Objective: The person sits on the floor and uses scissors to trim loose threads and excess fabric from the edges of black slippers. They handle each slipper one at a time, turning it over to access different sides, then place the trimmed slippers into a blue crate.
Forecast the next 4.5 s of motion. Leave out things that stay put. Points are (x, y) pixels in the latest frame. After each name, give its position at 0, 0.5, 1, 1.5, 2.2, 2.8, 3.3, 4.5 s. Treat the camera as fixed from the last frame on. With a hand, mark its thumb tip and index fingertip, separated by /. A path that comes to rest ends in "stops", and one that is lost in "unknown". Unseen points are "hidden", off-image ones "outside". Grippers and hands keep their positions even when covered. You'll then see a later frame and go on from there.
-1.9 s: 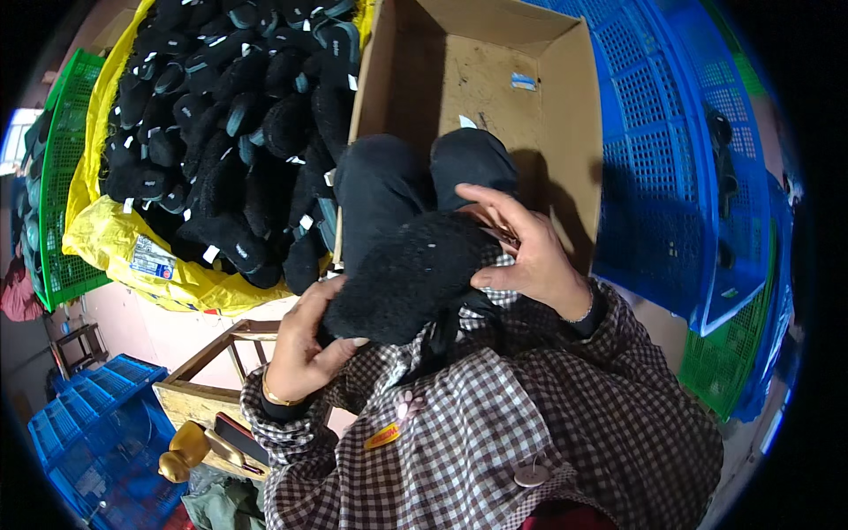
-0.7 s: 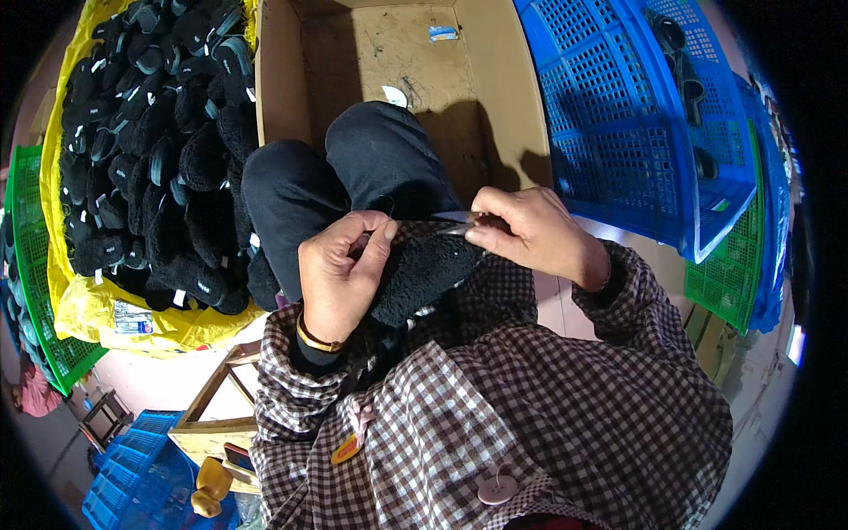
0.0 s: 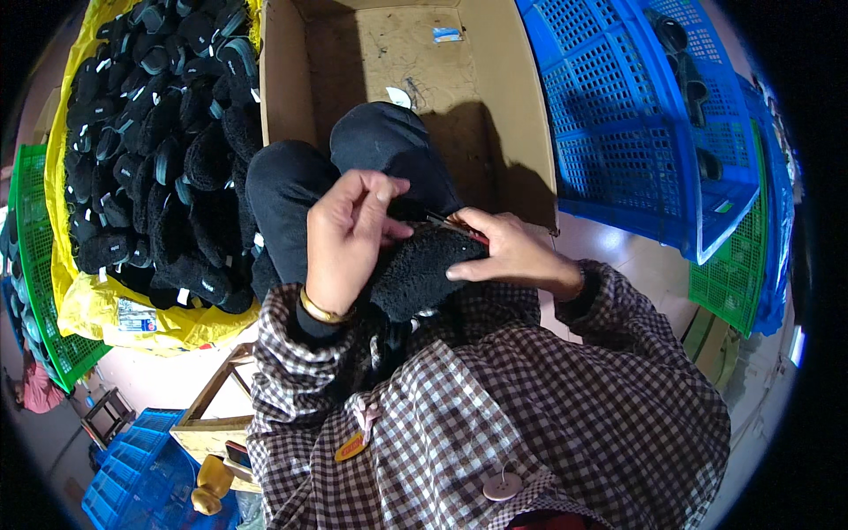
black fleece slipper with green plaid upper: (424, 272) (439, 181) (440, 163) (428, 173) (417, 191) (423, 194) (398, 204) (358, 228)
small red-handled thread scissors: (450, 223) (480, 122) (522, 93) (499, 169) (480, 220) (501, 180) (437, 212) (384, 163)
left hand: (387, 189)/(395, 186) (380, 208)/(367, 184) (408, 207)/(392, 180) (410, 187)/(405, 182) (343, 102)/(349, 110) (398, 177)/(390, 194) (380, 178)/(388, 178) (364, 296)/(332, 252)
right hand: (450, 274)/(453, 234) (484, 135)/(474, 149) (488, 149)/(481, 125) (447, 206)/(484, 153) (447, 242)/(469, 184) (447, 223)/(482, 165) (416, 238)/(434, 192) (357, 219)/(356, 191)

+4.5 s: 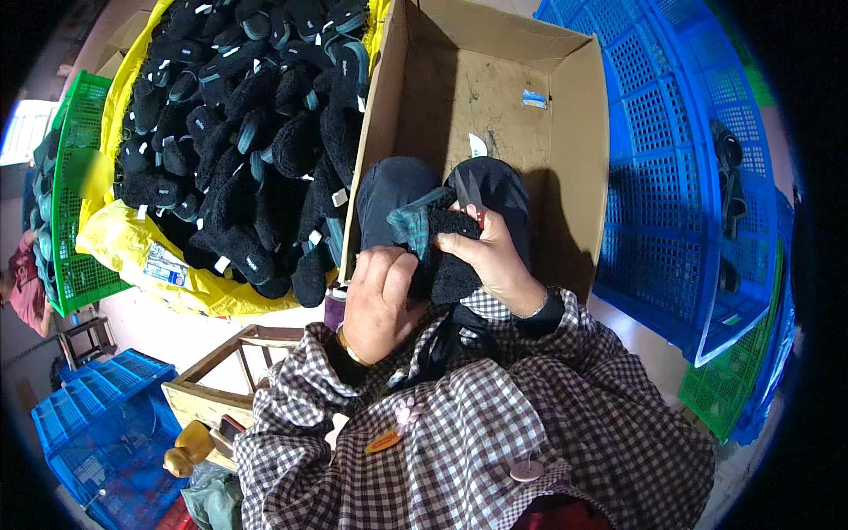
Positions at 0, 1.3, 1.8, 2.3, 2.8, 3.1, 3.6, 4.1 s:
black fleece slipper with green plaid upper: (435, 245) (428, 228) (421, 235) (405, 220) (452, 203) (470, 181) (452, 202) (422, 217)
small red-handled thread scissors: (470, 199) (450, 198) hidden hidden hidden hidden hidden (439, 197)
left hand: (418, 304)/(414, 259) (413, 274)/(394, 256) (422, 281)/(395, 268) (477, 311)/(462, 285) (447, 238)/(418, 206) (464, 214)/(437, 194) (451, 240)/(430, 209) (449, 275)/(431, 223)
right hand: (436, 237)/(439, 214) (428, 256)/(428, 234) (428, 256)/(432, 238) (415, 247)/(413, 228) (464, 228)/(477, 208) (476, 200)/(484, 183) (451, 226)/(459, 199) (430, 221)/(418, 198)

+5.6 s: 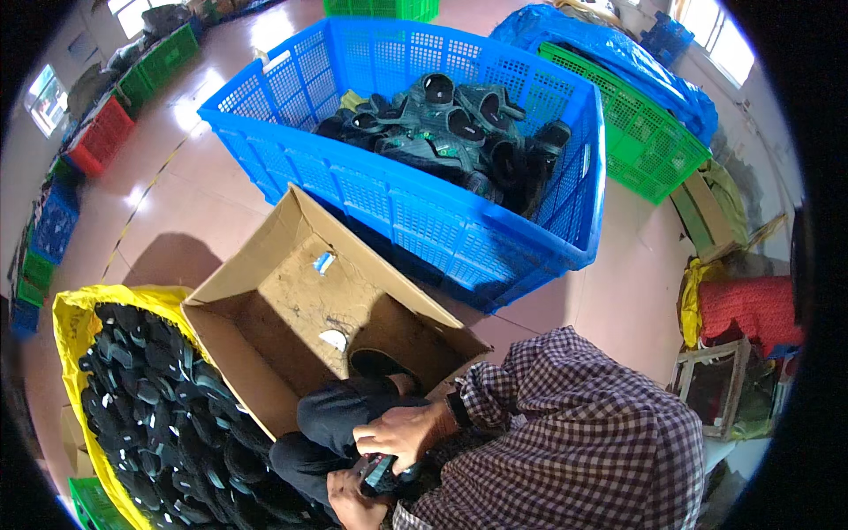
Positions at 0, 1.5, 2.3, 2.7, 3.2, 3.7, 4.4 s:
black fleece slipper with green plaid upper: (379, 473) (334, 422) (369, 443) (365, 447) (364, 434) (376, 442) (367, 456)
small red-handled thread scissors: (367, 465) (325, 398) (346, 397) (345, 389) (348, 376) (350, 385) (355, 363)
left hand: (379, 483)/(362, 462) (318, 432)/(295, 427) (353, 456)/(339, 447) (390, 482)/(380, 464) (384, 425)/(375, 400) (395, 436)/(386, 408) (366, 505)/(338, 497)
right hand: (401, 472)/(368, 450) (328, 406)/(315, 388) (345, 425)/(350, 406) (349, 401)/(362, 400) (356, 388)/(358, 394) (354, 395)/(367, 399) (359, 371)/(374, 390)

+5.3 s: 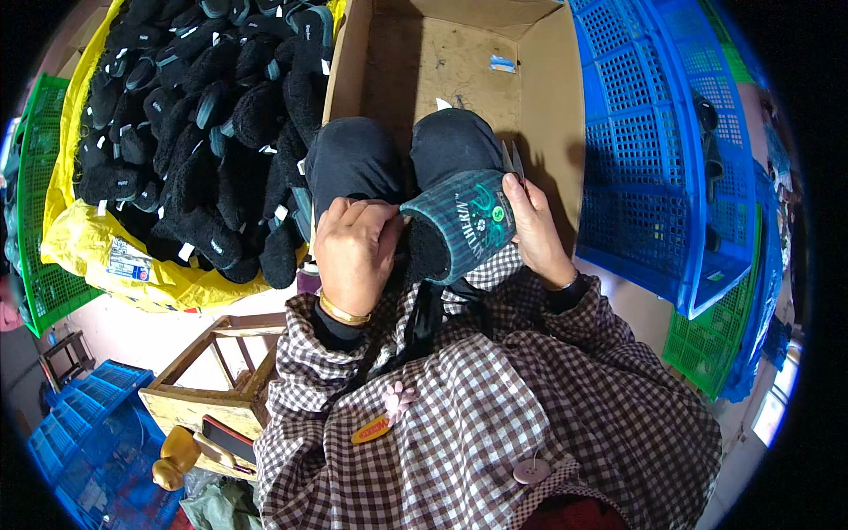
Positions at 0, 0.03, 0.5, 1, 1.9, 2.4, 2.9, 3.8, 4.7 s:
black fleece slipper with green plaid upper: (444, 232) (445, 231) (467, 199) (493, 209) hidden hidden hidden hidden hidden
black fleece slipper with green plaid upper: (257, 114) (257, 114) (257, 114) (257, 114) (250, 119) (386, 244) (458, 278) (453, 274) (426, 228)
small red-handled thread scissors: (513, 164) (515, 165) (565, 158) (572, 160) (585, 163) (472, 196) (500, 238) (480, 228) (499, 128)
left hand: (396, 220)/(389, 207) (395, 218)/(388, 207) (355, 173)/(323, 122) (336, 192)/(343, 163) (253, 141)/(218, 136) (456, 311)/(446, 305) (465, 266)/(465, 236) (449, 220)/(434, 229) (399, 214)/(415, 189)
right hand: (506, 176)/(489, 187) (507, 175)/(490, 186) (559, 163)/(535, 173) (573, 193)/(568, 172) (572, 149)/(554, 161) (459, 251)/(442, 209) (500, 273)/(472, 236) (481, 246)/(513, 231) (517, 154)/(487, 171)

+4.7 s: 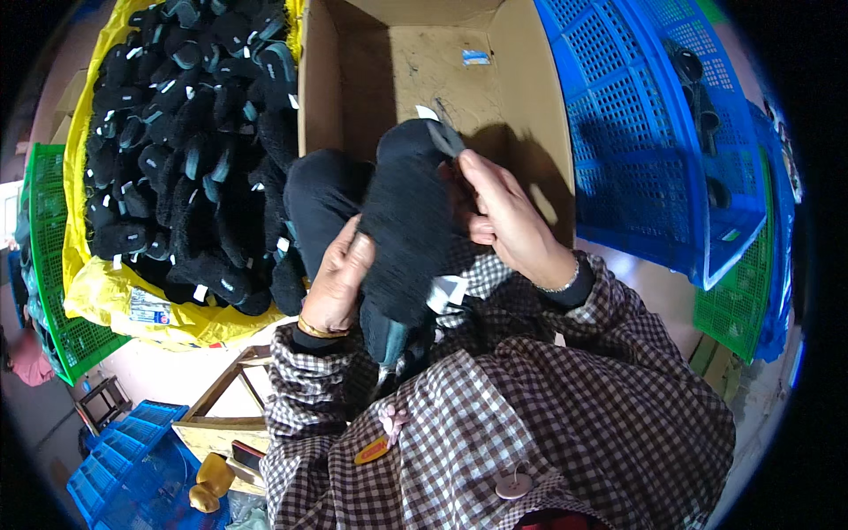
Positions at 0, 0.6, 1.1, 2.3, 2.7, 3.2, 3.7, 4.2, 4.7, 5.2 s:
black fleece slipper with green plaid upper: (403, 245) (370, 250) (374, 249) (372, 252) (370, 251) (374, 252) (396, 249) (415, 245) (405, 228) (486, 161)
small red-handled thread scissors: (447, 135) (444, 163) (442, 194) (380, 201) (384, 192) (384, 194) (424, 173) (465, 134) (531, 78) (573, 129)
left hand: (364, 240)/(385, 210) (349, 244)/(387, 237) (359, 221)/(405, 227) (373, 225)/(399, 206) (374, 220)/(397, 199) (375, 225)/(396, 202) (372, 230)/(388, 208) (365, 224)/(404, 210) (375, 221)/(363, 182) (405, 153)/(393, 130)
right hand: (468, 158)/(445, 180) (411, 151)/(420, 149) (392, 212)/(393, 161) (372, 229)/(405, 199) (374, 218)/(411, 198) (378, 217)/(416, 199) (401, 191)/(428, 165) outside/(369, 525) (488, 149)/(462, 161) (521, 173)/(525, 135)

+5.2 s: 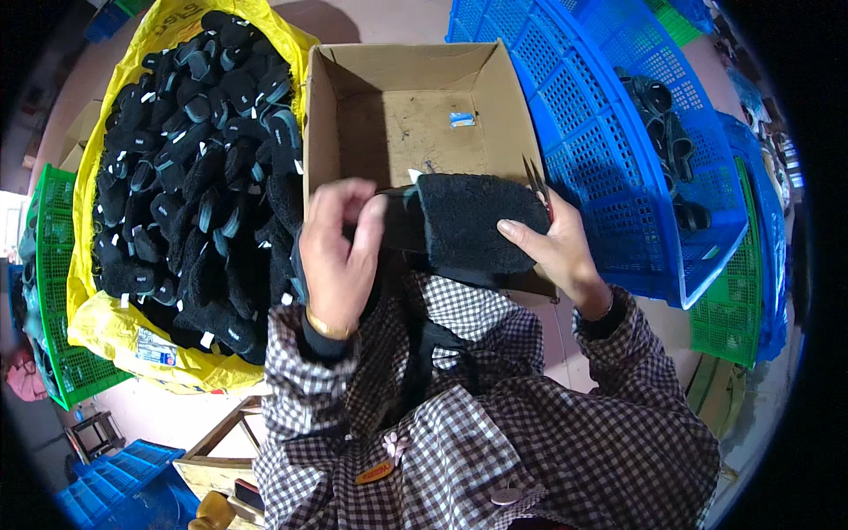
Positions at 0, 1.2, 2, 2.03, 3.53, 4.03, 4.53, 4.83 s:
black fleece slipper with green plaid upper: (464, 223) (387, 263) (391, 291) (391, 293) (351, 296) (393, 291) (408, 284) (392, 292)
small red-handled thread scissors: (538, 185) (382, 243) (420, 249) (420, 250) (369, 262) (424, 268) (443, 268) (421, 288)
left hand: (398, 218)/(388, 199) (380, 281)/(368, 273) (391, 342)/(376, 318) (391, 342)/(377, 321) (431, 365)/(430, 375) (380, 325)/(354, 297) (400, 312)/(376, 286) (377, 323)/(363, 303)
right hand: (496, 229)/(498, 195) (375, 289)/(371, 266) (390, 284)/(395, 261) (389, 284)/(395, 261) (344, 324)/(351, 299) (398, 312)/(407, 277) (424, 307)/(431, 301) (407, 328)/(401, 298)

